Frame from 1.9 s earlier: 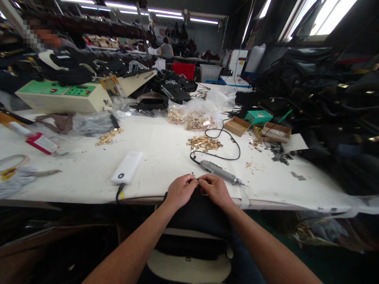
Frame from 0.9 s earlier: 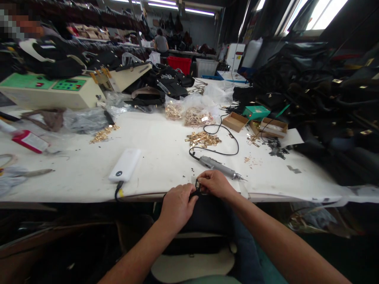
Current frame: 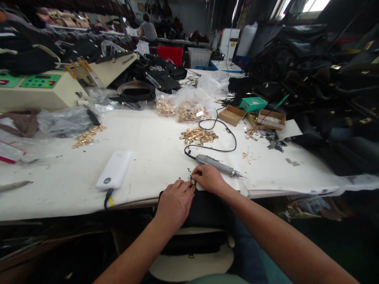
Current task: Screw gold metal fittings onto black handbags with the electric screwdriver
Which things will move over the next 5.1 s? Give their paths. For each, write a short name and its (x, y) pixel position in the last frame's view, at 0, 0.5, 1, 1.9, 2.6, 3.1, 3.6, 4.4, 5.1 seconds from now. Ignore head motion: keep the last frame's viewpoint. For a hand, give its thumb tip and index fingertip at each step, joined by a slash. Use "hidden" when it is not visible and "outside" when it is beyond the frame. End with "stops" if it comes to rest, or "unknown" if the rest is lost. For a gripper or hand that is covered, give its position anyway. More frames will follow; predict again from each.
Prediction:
black handbag with cream-lined flap: (196, 222) (193, 218) (194, 219) (195, 220) (201, 207) hidden hidden (196, 219) (195, 217)
gold metal plate fitting: hidden hidden hidden hidden hidden hidden (249, 133) (192, 178) (192, 179)
right hand: (195, 177)/(193, 178) (197, 177)/(194, 177) (196, 184)/(193, 178) (193, 182)/(193, 179) (252, 168)/(248, 168) (258, 138)/(256, 136) (250, 138)/(248, 136) (194, 179)/(192, 177) (193, 179)/(192, 179)

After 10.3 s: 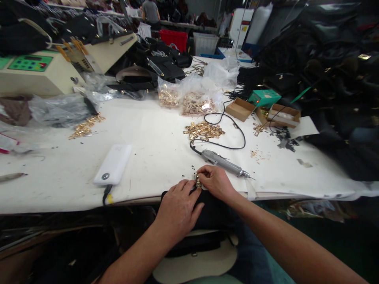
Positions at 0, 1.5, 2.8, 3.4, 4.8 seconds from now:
right hand: (201, 176)/(196, 176) (200, 179)/(198, 179) (201, 178)/(198, 179) (201, 179)/(199, 177) (203, 185)/(198, 178)

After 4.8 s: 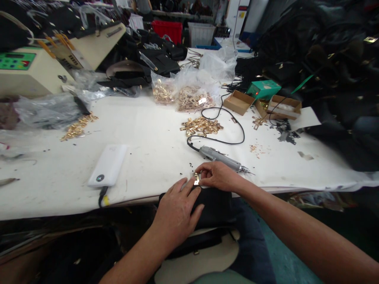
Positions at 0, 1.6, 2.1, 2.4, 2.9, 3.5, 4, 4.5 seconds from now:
gray electric screwdriver: (223, 159) (221, 156) (315, 138) (305, 134) (292, 129) (292, 131) (234, 156) (226, 157)
black handbag with cream-lined flap: (200, 222) (207, 203) (207, 204) (209, 204) (208, 204) (208, 209) (201, 224) (200, 223)
left hand: (199, 205)/(201, 190) (199, 194)/(199, 182) (201, 196)/(199, 183) (202, 195)/(200, 182) (202, 196)/(200, 182) (203, 194)/(201, 182) (205, 198)/(202, 185) (201, 193)/(201, 186)
right hand: (201, 183)/(196, 176) (219, 165)/(219, 153) (305, 128)/(297, 135) (294, 124)/(288, 133) (280, 121)/(276, 129) (283, 120)/(277, 130) (226, 146)/(224, 157) (217, 148)/(217, 159)

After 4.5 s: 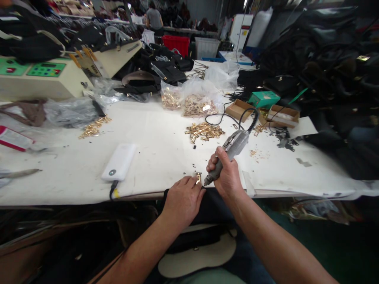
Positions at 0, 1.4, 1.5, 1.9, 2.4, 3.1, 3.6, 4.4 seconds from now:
gray electric screwdriver: (226, 156) (227, 157) (227, 157) (226, 157) (227, 158) (227, 158) (228, 156) (216, 146)
right hand: (219, 148)/(218, 158) (219, 148)/(219, 158) (219, 148)/(219, 158) (219, 149)/(219, 159) (219, 149)/(220, 159) (219, 150)/(219, 160) (221, 148)/(220, 159) (204, 143)/(203, 155)

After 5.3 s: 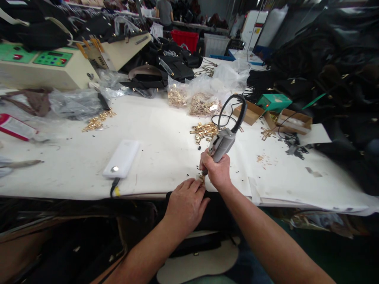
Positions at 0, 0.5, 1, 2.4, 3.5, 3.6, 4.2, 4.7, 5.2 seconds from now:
gray electric screwdriver: (218, 151) (215, 151) (267, 149) (294, 139) (247, 161) (244, 163) (241, 166) stops
black handbag with cream-lined flap: (204, 223) (205, 224) (206, 221) (214, 207) (211, 225) stops
left hand: (206, 199)/(207, 188) (205, 198)/(207, 189) (199, 196)/(207, 188) (208, 194)/(210, 184) (215, 199)/(212, 196) (214, 199)/(212, 196) (212, 197)/(211, 195) stops
right hand: (202, 155)/(204, 165) (199, 152)/(203, 164) (250, 146)/(241, 155) (285, 131)/(282, 138) (239, 151)/(236, 159) (234, 153)/(232, 161) (233, 156)/(230, 163) stops

